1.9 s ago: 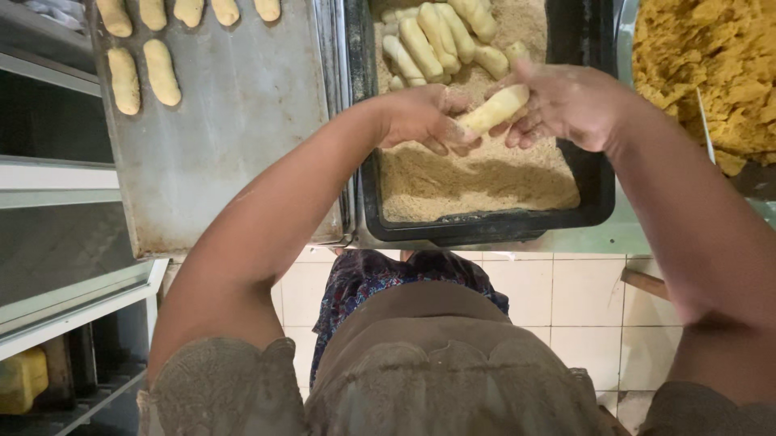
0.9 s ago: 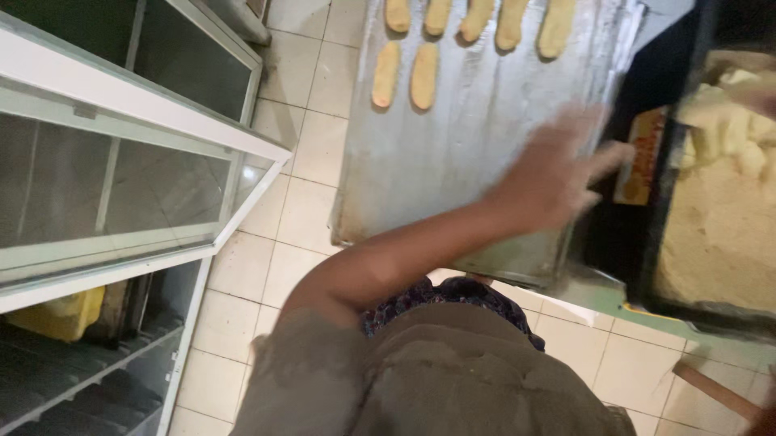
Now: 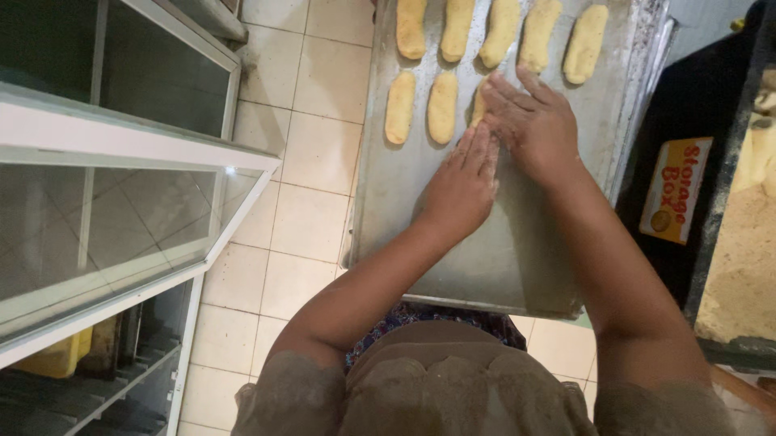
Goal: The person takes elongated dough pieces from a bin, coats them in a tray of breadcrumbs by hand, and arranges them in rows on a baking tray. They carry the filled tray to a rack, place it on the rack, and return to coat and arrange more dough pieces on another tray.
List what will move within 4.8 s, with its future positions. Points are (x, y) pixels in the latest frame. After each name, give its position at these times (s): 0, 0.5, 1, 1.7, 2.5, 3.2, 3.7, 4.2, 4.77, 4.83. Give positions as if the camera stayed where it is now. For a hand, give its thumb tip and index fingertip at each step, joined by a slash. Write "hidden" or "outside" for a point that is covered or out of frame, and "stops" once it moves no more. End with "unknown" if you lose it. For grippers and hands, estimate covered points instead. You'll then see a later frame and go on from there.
elongated dough piece: hidden hidden hidden (733, 208) (703, 272) outside outside (674, 193) (524, 120) (528, 114)
left hand: (495, 183)/(492, 137) (478, 180)/(478, 139) (641, 180)/(677, 143) (683, 190)/(682, 183) (648, 272)/(644, 255) (743, 282)/(735, 249) (706, 271)/(760, 214) (655, 212)/(683, 162) (519, 189)/(527, 149) (520, 187)/(530, 147)
right hand: (493, 121)/(489, 91) (475, 118)/(471, 85) unknown

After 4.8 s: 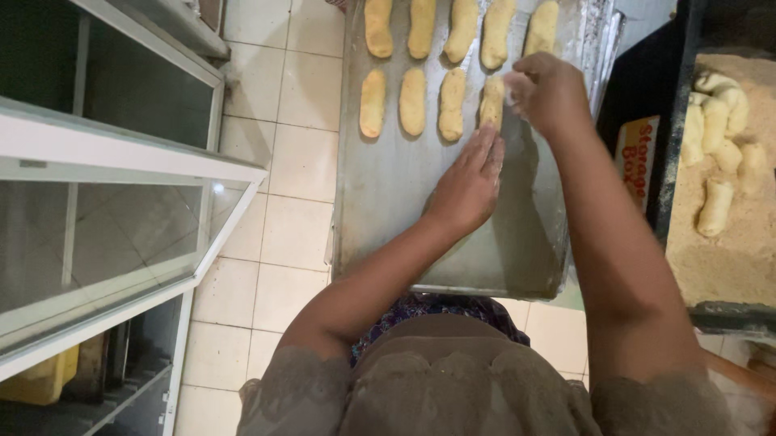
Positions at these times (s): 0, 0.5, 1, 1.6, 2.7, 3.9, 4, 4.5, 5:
elongated dough piece: (714, 207) (714, 207) (714, 207) (642, 230) hidden (515, 129) (510, 131) (531, 115) (531, 115)
elongated dough piece: (752, 167) (752, 167) (752, 167) (752, 167) (752, 167) (752, 167) (752, 167) (771, 157) (758, 165)
left hand: (492, 176)/(497, 138) (486, 176)/(490, 141) (539, 173)/(563, 127) (618, 214)/(618, 204) (704, 211)/(691, 184) (498, 132)/(519, 105) (502, 131)/(520, 100) (655, 106)/(709, 75) (644, 191)/(655, 181)
right hand: (504, 82)/(513, 69) (485, 122)/(479, 90) (702, 134)/(719, 124) (646, 256)/(642, 229) (742, 203)/(739, 184) (487, 175)/(513, 142) (484, 173)/(515, 138) (734, 157)/outside (649, 229)/(653, 204)

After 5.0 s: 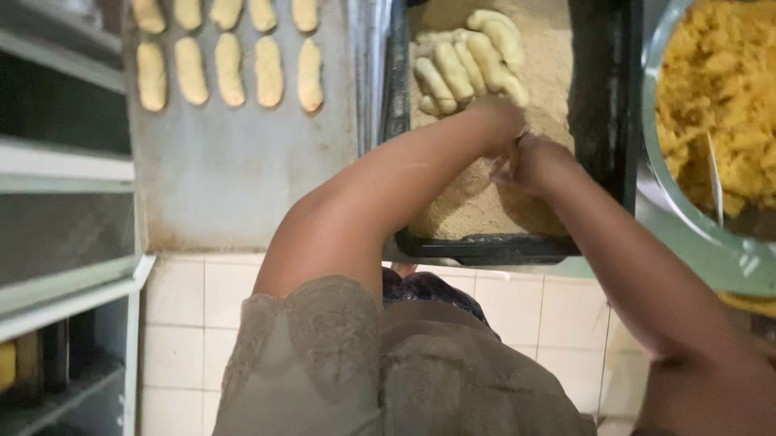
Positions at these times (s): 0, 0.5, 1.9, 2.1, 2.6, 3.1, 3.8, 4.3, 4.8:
elongated dough piece: (539, 102) (535, 110) (211, 136) (214, 148) (191, 151) (163, 155) stops
elongated dough piece: hidden hidden hidden hidden hidden hidden (474, 186) (492, 156) (384, 177)
left hand: (493, 145)/(505, 135) (524, 154)/(510, 129) (209, 182)/(208, 156) (213, 199)/(215, 171) (190, 193)/(183, 164) (321, 179)/(324, 143) (454, 180)/(462, 173) (477, 156)/(492, 104) (502, 162)/(516, 126)
right hand: (502, 182)/(509, 158) (534, 124)/(532, 100) (211, 144)/(207, 118) (220, 153)/(210, 139) (210, 183)/(198, 141) (451, 142)/(465, 132) (473, 208)/(473, 186) (507, 138)/(499, 125) (554, 147)/(558, 126)

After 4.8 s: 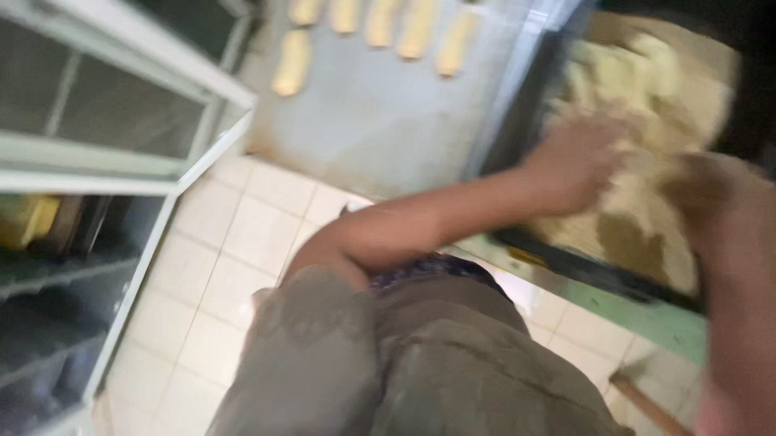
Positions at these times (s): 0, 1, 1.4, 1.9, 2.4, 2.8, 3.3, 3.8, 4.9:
elongated dough piece: (488, 155) (287, 127) (294, 126) (289, 118) (272, 123) stops
elongated dough piece: hidden hidden hidden hidden hidden (550, 205) (604, 189) (620, 176) (362, 89)
left hand: (606, 181)/(636, 151) (290, 170)/(297, 155) (290, 172)/(297, 157) (257, 138)/(260, 127) (594, 134)/(609, 125) (534, 197)/(537, 192) (562, 206)/(572, 193) (583, 192)/(598, 178) (361, 166)/(366, 128)
right hand: (661, 186)/(673, 167) (309, 139)/(308, 116) (314, 159)/(306, 134) (276, 165)/(280, 121) (604, 139)/(621, 124) (546, 219)/(558, 198) (619, 171)/(593, 186) (654, 178)/(647, 148) (381, 78)/(389, 67)

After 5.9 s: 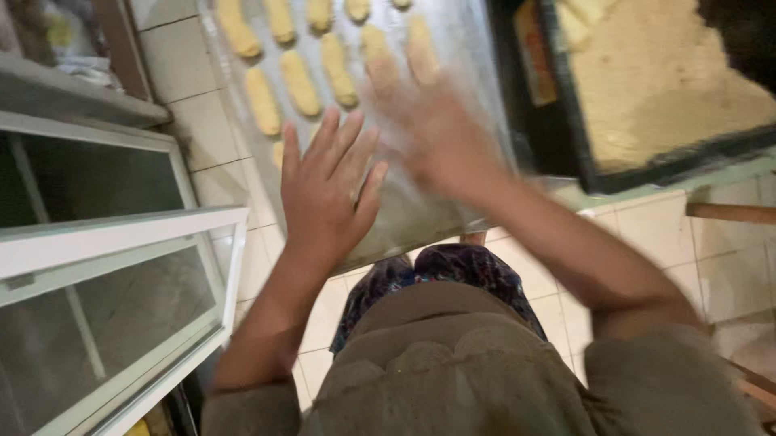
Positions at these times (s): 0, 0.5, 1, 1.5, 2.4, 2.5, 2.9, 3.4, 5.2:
elongated dough piece: hidden outside (606, 61) (627, 117) (654, 41) (663, 37) outside (383, 123) (366, 148)
left hand: (384, 164)/(376, 130) outside (585, 83)/(568, 81) (574, 131)/(575, 109) (631, 85)/(607, 69) (629, 88)/(608, 53) (639, 75)/(630, 21) (395, 173)/(388, 148) (634, 39)/(654, 8)
right hand: (404, 137)/(387, 83) outside (594, 87)/(587, 79) (616, 145)/(601, 115) (655, 40)/(626, 47) (666, 53)/(642, 30) (669, 22)/outside (389, 133)/(376, 105) unknown

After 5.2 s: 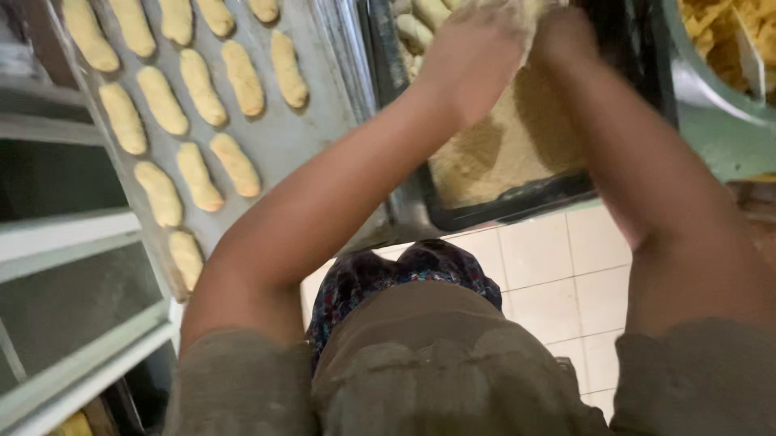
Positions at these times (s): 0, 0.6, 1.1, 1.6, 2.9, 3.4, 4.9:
elongated dough piece: hidden (492, 126) (515, 71) (562, 60) (248, 227) (251, 238) (230, 247)
left hand: (497, 61)/(513, 31) (470, 139)/(475, 121) (494, 100)/(500, 79) (498, 109)/(501, 73) (294, 265)/(285, 243) (289, 272)/(276, 254) (454, 141)/(449, 138)

